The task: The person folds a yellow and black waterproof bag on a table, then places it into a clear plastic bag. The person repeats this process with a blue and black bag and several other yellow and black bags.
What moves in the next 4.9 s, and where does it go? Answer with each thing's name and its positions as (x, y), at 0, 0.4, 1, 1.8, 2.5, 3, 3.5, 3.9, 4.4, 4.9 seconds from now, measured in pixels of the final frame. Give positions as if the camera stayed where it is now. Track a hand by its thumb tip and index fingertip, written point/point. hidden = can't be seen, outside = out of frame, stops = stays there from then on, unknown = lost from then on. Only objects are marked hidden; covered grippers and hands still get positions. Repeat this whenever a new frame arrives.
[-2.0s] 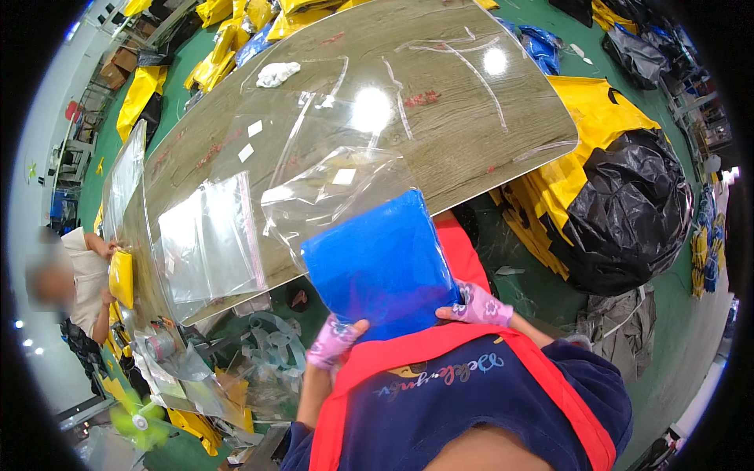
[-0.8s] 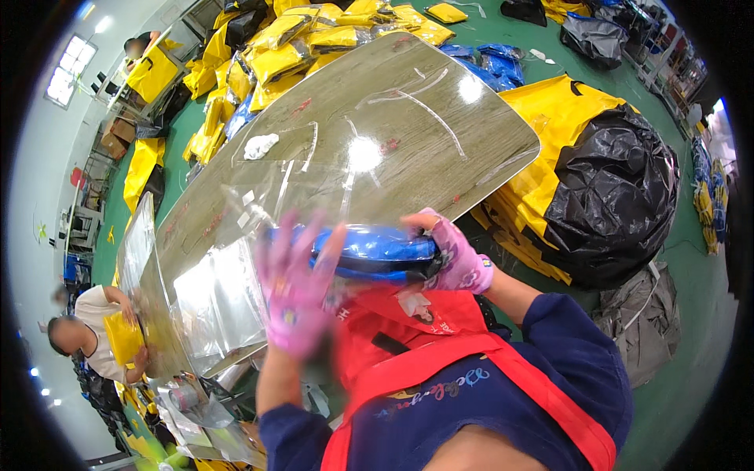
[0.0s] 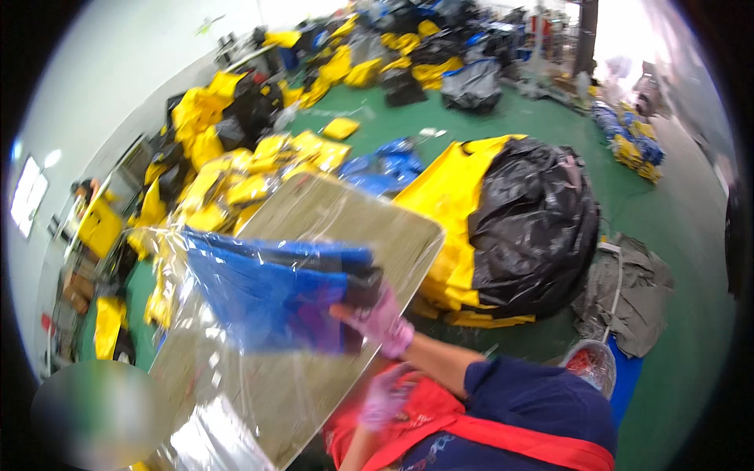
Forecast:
folded blue and black bag: (289, 294) (293, 335) (263, 341) (348, 396) (327, 390) (350, 397) (249, 249) (299, 134) (304, 139) (307, 141)
clear plastic bag: (253, 288) (292, 339) (267, 351) (335, 386) (313, 379) (341, 387) (251, 239) (300, 132) (305, 138) (307, 141)
yellow and black waterproof bag: (489, 218) (489, 218) (489, 218) (489, 218) (489, 218) (489, 218) (489, 218) (481, 209) (457, 203) (295, 362)
left hand: (404, 382)/(384, 362) (283, 359)/(247, 335) (195, 381)/(201, 363) (255, 345)/(270, 341) (238, 375)/(252, 368) (290, 394)/(277, 370) (212, 319)/(205, 312) (215, 327)/(204, 323) (264, 354)/(261, 341) (171, 393)/(196, 383)
right hand: (327, 314)/(338, 272) (336, 287)/(330, 259) (294, 277)/(282, 268) (275, 343)/(272, 339) (299, 304)/(302, 313) (372, 352)/(364, 335) (289, 218)/(292, 206) (447, 277)/(458, 271) (424, 158)/(417, 139) (374, 313)/(381, 305)

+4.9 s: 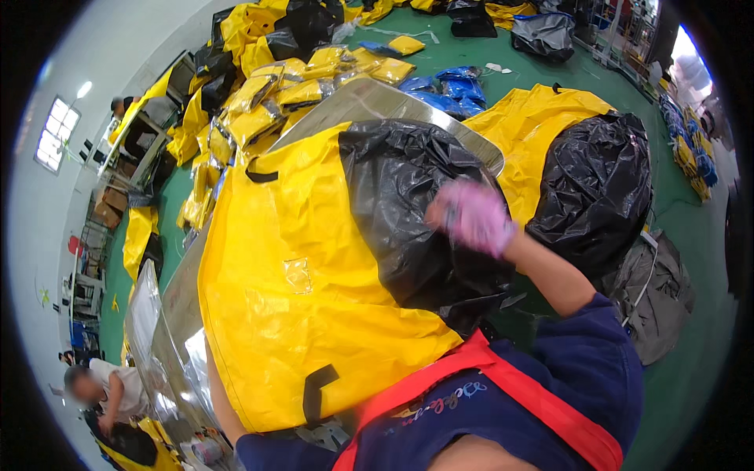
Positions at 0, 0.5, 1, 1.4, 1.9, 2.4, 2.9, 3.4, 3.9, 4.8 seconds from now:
yellow and black waterproof bag: (342, 259) (354, 254) (330, 252) (324, 254) (308, 224) (334, 257) (317, 266) (288, 201) (314, 209) (314, 238)
left hand: (195, 290)/(223, 280) (239, 302)/(247, 307) (237, 311)/(225, 306) (391, 292)/(388, 257) (402, 278)/(398, 243) (332, 251)/(322, 229) (322, 281)/(315, 263) (197, 293)/(208, 284) (212, 305)/(218, 298) (273, 280)/(247, 256)
right hand: (433, 221)/(440, 215) (493, 127)/(495, 126) (417, 182)/(431, 166) (326, 193)/(320, 189) (273, 124)/(273, 122) (387, 296)/(357, 291) (381, 295)/(356, 303) (365, 44)/(372, 32) (385, 103)/(406, 92) (321, 129)/(315, 104)

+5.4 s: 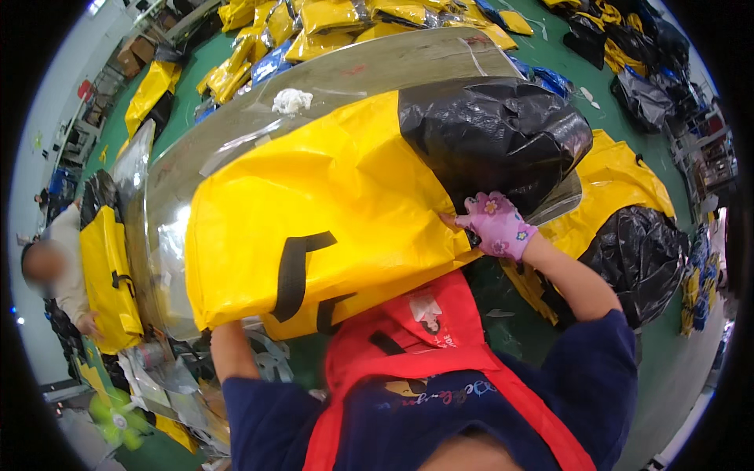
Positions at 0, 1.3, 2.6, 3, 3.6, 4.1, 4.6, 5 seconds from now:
yellow and black waterproof bag: (389, 194) (421, 198) (399, 213) (411, 201) (410, 194) (350, 218) (340, 219) (390, 188)
left hand: (224, 211)/(215, 189) (370, 313)/(381, 285) (245, 273)/(229, 267) (380, 215)/(369, 175) (487, 185)/(480, 144) (404, 214)/(417, 197) (224, 244)/(228, 243) (417, 170)/(409, 152)
right hand: (472, 246)/(447, 217) (494, 248)/(486, 225) (448, 158)/(468, 151) (458, 158)/(482, 138) (547, 149)/(557, 141) (430, 219)/(400, 179) (349, 222)/(352, 185) (358, 232)/(353, 206)

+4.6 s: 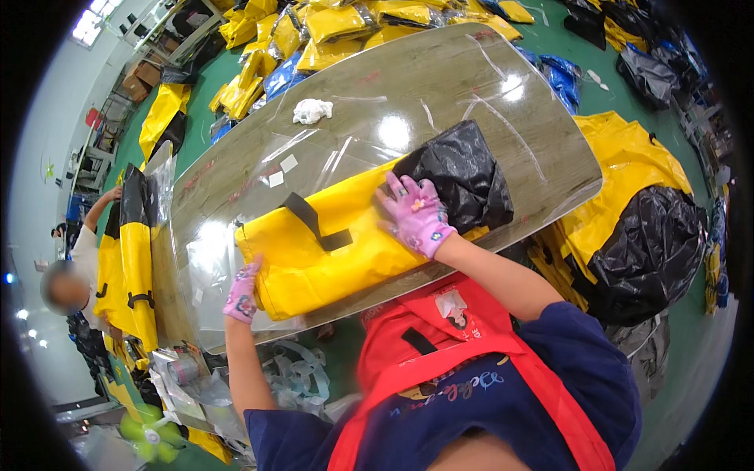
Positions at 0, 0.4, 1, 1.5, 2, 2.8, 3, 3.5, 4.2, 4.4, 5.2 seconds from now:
yellow and black waterproof bag: (371, 224) (418, 190) (430, 200) (495, 263) (464, 244) (399, 303) stops
clear plastic bag: (309, 174) (309, 174) (309, 174) (309, 174) (337, 205) (339, 197) (340, 192) (359, 194) (347, 201) (360, 192) (367, 200)
left hand: (257, 258)/(260, 257) (443, 171)/(433, 153) (467, 187)/(467, 142) (433, 211)/(432, 188) (381, 244)/(378, 213) (358, 290)/(361, 258) (355, 287)/(348, 255) (350, 277)/(309, 249) (347, 278)/(336, 267) (344, 281)/(324, 264) (344, 282)/(338, 286)
right hand: (380, 227)/(381, 190) (389, 236)/(382, 210) (446, 221)/(453, 174) (542, 254)/(545, 230) (512, 256)/(499, 248) (402, 235)/(399, 232) (405, 211)/(404, 210) (412, 217)/(425, 220) (417, 218)/(416, 215) (436, 215)/(435, 212) (446, 260)/(446, 259)

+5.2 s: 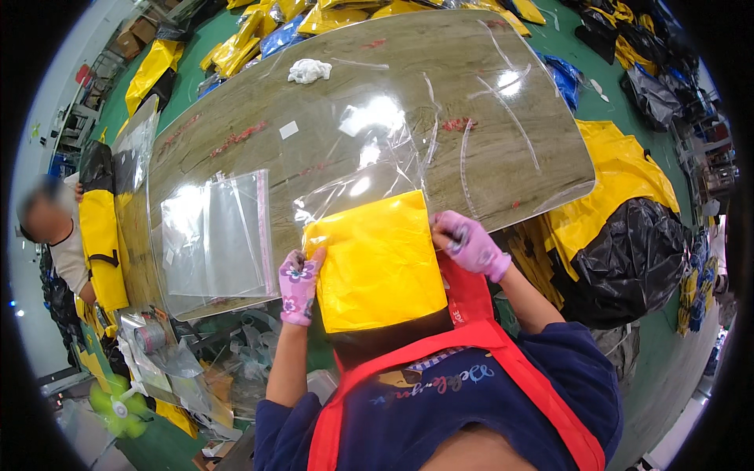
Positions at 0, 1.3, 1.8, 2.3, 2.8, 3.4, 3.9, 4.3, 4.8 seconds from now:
yellow and black waterproof bag: (379, 273) (403, 283) (403, 272) (424, 246) (425, 259) (424, 231) (424, 193) (420, 279) (416, 288)
clear plastic bag: (357, 165) (392, 206) (376, 195) (420, 181) (413, 197) (369, 211) (357, 176) (413, 217) (426, 226)
left hand: (323, 250)/(316, 254) (371, 319)/(374, 305) (360, 265)/(359, 253) (374, 293)/(358, 267) (363, 285)/(364, 282) (413, 304)/(401, 284) (503, 278)/(511, 224) (380, 259)/(377, 243) (379, 270)/(371, 254)
right hand: (434, 236)/(434, 235) (450, 320)/(440, 309) (450, 278)/(441, 255) (459, 301)/(456, 274) (460, 301)/(464, 278) (485, 255)/(499, 215) (487, 250)/(516, 218) (473, 256)/(460, 225) (460, 308)/(457, 313)

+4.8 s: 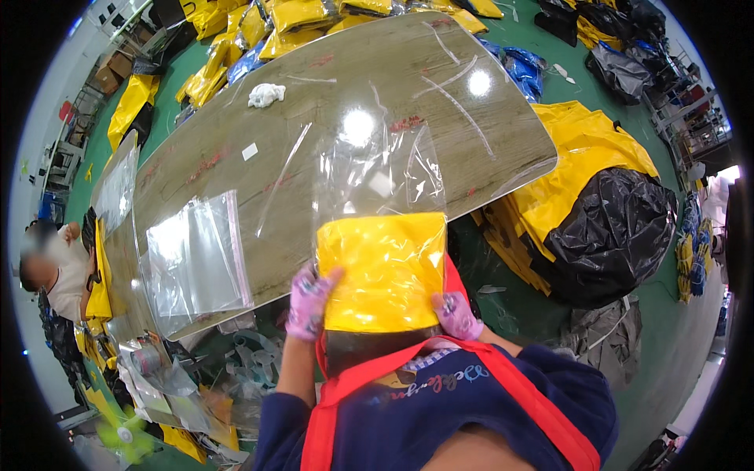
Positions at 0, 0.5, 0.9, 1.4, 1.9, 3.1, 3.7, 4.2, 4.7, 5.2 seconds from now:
yellow and black waterproof bag: (382, 286) (382, 289) (374, 289) (379, 278) (384, 273) (378, 240) (362, 82) (357, 104) (388, 123) (379, 158)
clear plastic bag: (379, 224) (383, 234) (372, 246) (373, 253) (377, 249) (345, 239) (340, 74) (322, 100) (382, 143) (376, 173)
left hand: (341, 271)/(334, 258) (332, 252)/(328, 238) (326, 265)/(327, 257) (360, 359)/(355, 315) (354, 332)/(341, 309) (388, 259)/(376, 214) (371, 178)/(325, 146) (403, 227)/(366, 192) (303, 142)/(292, 116) (202, 178)/(245, 140)
right hand: (429, 302)/(429, 307) (428, 285)/(433, 299) (424, 261)/(416, 272) (436, 338)/(420, 302) (439, 289)/(439, 284) (427, 254)/(431, 210) (479, 122)/(466, 101) (427, 135)/(451, 92) (486, 100)/(454, 90) (508, 90)/(487, 88)

